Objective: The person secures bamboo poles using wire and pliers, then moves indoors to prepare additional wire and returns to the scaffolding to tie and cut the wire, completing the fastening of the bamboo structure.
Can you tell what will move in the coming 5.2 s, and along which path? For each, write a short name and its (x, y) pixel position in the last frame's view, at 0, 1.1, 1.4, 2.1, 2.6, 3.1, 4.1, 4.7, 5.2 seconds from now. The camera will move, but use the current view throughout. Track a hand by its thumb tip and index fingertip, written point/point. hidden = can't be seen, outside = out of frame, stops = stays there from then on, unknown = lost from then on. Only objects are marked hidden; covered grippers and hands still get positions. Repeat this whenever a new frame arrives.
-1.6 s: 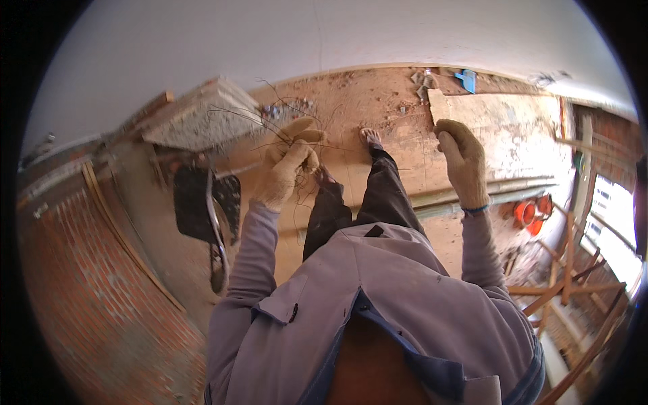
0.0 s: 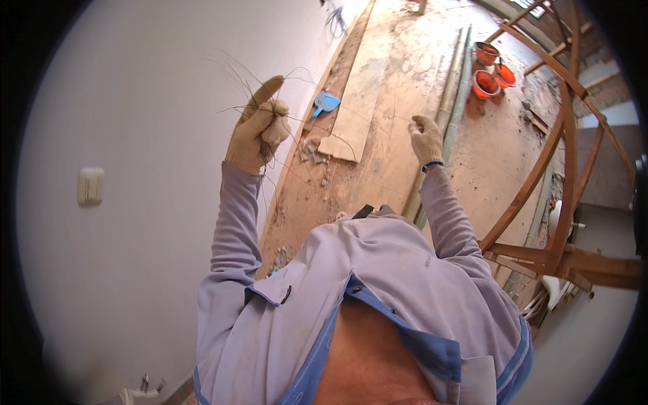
bundle of thin tie wire: (271, 111) (400, 46) (410, 32) outside outside outside outside hidden hidden
left hand: (267, 106)/(281, 81) (406, 41)/(407, 45) (416, 26)/(419, 32) outside outside outside outside (517, 1)/(514, 2) (530, 7)/(527, 7)
right hand: (411, 121)/(411, 116) (477, 39)/(465, 35) (491, 30)/(487, 21) (524, 5)/(517, 6) outside unknown

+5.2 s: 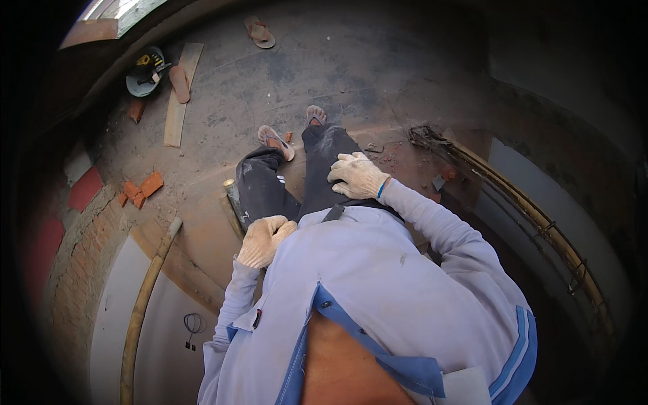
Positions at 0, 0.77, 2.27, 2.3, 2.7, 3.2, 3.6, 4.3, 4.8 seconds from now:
bundle of thin tie wire: hidden (257, 142) (245, 72) (246, 70) (227, 71) (212, 77) (247, 77) (199, 81) (241, 70)
left hand: (294, 224)/(286, 236) (256, 137)/(257, 136) (223, 70)/(225, 63) (230, 68)/(231, 62) (219, 68)/(221, 65) (199, 79)/(204, 71) (246, 71)/(249, 69) (204, 77)/(206, 74) (226, 71)/(232, 61)
right hand: (337, 190)/(333, 178) (296, 67)/(295, 71) (251, 74)/(247, 76) (251, 73)/(247, 76) (260, 59)/(255, 66) (290, 34)/(283, 29) (251, 58)/(246, 59) (430, 9)/(438, 4) (257, 57)/(253, 48)

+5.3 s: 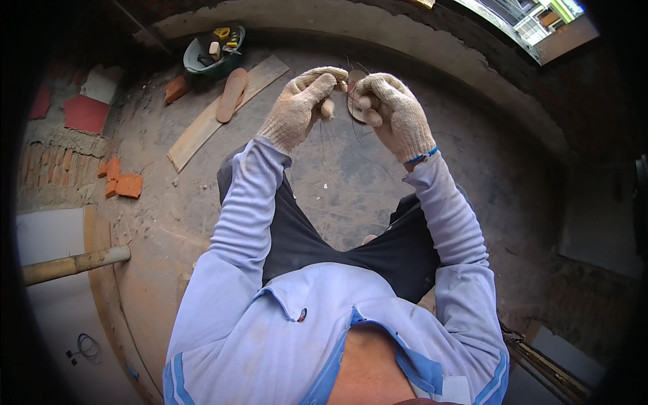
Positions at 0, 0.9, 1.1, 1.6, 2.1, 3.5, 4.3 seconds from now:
bundle of thin tie wire: (342, 91) (341, 93) (342, 98) (346, 100) (359, 112) (377, 100) (311, 81)
left hand: (325, 74)/(343, 76) (320, 85)/(330, 89) (327, 92)/(338, 96) (332, 93)/(346, 97) (333, 101)/(347, 103) (338, 103)/(334, 106) (312, 93)/(312, 82)
right hand: (378, 78)/(362, 85) (366, 84)/(355, 74) (365, 79)/(358, 76) (371, 70)/(365, 63) (484, 66)/(487, 68) (470, 82)/(471, 75) (437, 88)/(424, 71)

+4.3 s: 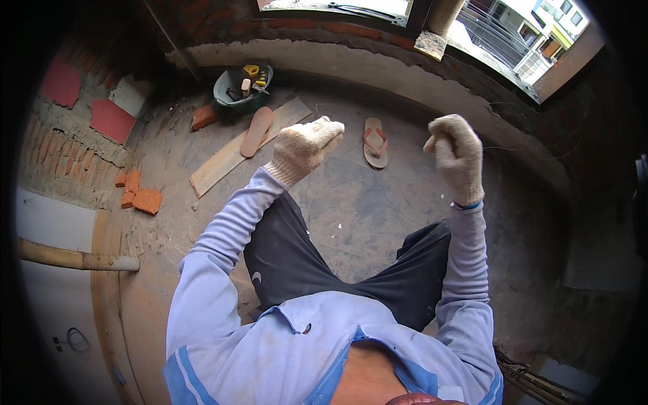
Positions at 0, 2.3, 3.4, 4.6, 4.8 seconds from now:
bundle of thin tie wire: (339, 130) (51, 173) (242, 92) (88, 180) (67, 202)
left hand: (338, 140)/(339, 130) (54, 145)/(56, 164) (240, 91)/(256, 84) unknown
right hand: (445, 139)/(434, 123) (338, 190)/(334, 184) (321, 154)/(314, 148) (309, 239)/(304, 239) (308, 241)/(303, 242)

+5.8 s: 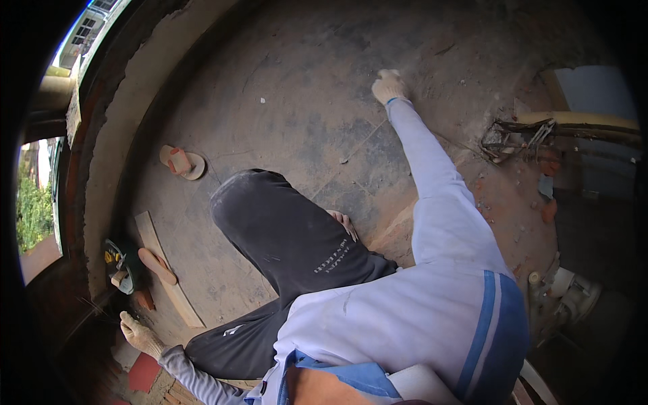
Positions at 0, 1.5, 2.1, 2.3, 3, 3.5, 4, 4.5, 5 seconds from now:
bundle of thin tie wire: (122, 320) (120, 252) (124, 253) (125, 247) (129, 271) (113, 314) (138, 364) (151, 359) (158, 366)
left hand: (120, 315)/(132, 319) (116, 252)/(131, 228) (123, 259)/(144, 233) (127, 254)/(150, 239) (102, 267)/(111, 258) (99, 338)/(98, 333) (123, 380)/(125, 377) (135, 382)/(135, 378) (143, 398)/(144, 396)
right hand: (374, 79)/(375, 72) (100, 249)/(92, 231) (96, 238)/(99, 238) (88, 224)/(95, 229) (88, 238)/(81, 216) (133, 247)/(128, 248) (161, 320)/(175, 309) (177, 307)/(184, 296) (183, 306)/(190, 289)

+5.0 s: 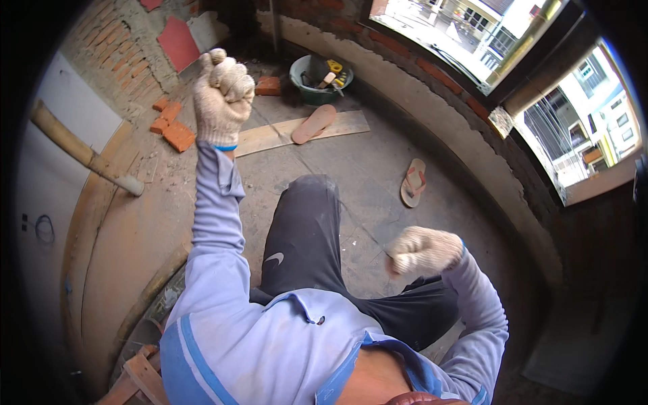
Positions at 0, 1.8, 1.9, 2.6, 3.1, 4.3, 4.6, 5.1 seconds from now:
bundle of thin tie wire: (289, 148) (321, 127) (313, 133) (301, 165) (273, 141) (365, 199) (431, 186) hidden
left hand: (200, 58)/(212, 65) (247, 72)/(266, 89) (230, 66)/(251, 86) (210, 77)/(223, 97) (198, 75)/(213, 88) (319, 93)/(348, 119) (301, 111)/(325, 109) unknown
right hand: (398, 246)/(399, 247) (442, 219)/(443, 216) (401, 251)/(406, 249) (409, 273)/(398, 276) (378, 277)/(375, 280) (401, 230)/(400, 235) (470, 215)/(469, 199) unknown

